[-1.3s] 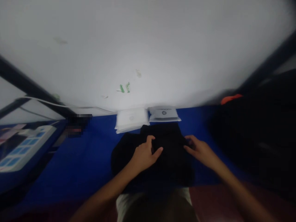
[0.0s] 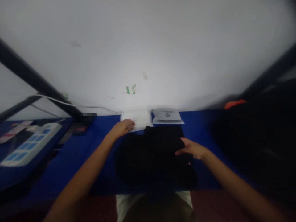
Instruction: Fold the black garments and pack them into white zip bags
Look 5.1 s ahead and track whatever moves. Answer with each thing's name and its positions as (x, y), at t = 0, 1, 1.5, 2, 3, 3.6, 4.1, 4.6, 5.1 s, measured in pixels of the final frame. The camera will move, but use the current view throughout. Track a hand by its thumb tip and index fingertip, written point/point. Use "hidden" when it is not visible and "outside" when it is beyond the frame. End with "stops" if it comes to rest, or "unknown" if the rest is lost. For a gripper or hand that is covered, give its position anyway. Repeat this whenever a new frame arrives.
folded black garment: (166, 141) (164, 137) (165, 150) (164, 148) (157, 149) (160, 147) (159, 151) (156, 148) (156, 145)
frosted white zip bag with logo: (136, 118) (142, 123) (146, 140) (156, 135) (155, 148) (159, 145) (159, 151) (155, 147) (155, 144)
left hand: (133, 127)/(134, 126) (143, 138)/(142, 133) (160, 148)/(154, 153) (155, 165)/(152, 160) (148, 141)/(145, 135) (149, 136)/(150, 144) (156, 141)/(156, 139) (150, 135)/(150, 136) (140, 129)/(149, 133)
right hand: (175, 155)/(172, 146) (168, 153)/(165, 139) (167, 161)/(161, 149) (167, 144)/(165, 138) (160, 140)/(158, 139) (159, 138)/(157, 141) (155, 146)/(152, 148) (170, 152)/(166, 147) (169, 167)/(162, 165)

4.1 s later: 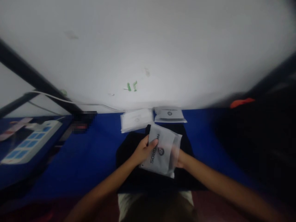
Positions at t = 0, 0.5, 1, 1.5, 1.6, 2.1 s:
folded black garment: (161, 151) (158, 148) (159, 144) (166, 137) (165, 136) (160, 135)
frosted white zip bag with logo: (161, 150) (158, 146) (158, 143) (165, 136) (165, 135) (160, 134)
left hand: (158, 141)/(158, 138) (152, 134)/(152, 135) (142, 127)/(151, 132) (158, 148)/(154, 158) (157, 148)/(153, 156) (146, 141)/(140, 151)
right hand: (158, 146)/(154, 148) (173, 152)/(169, 147) (172, 167)/(165, 165) (162, 155)/(160, 158) (161, 153)/(161, 157) (183, 136)/(183, 138)

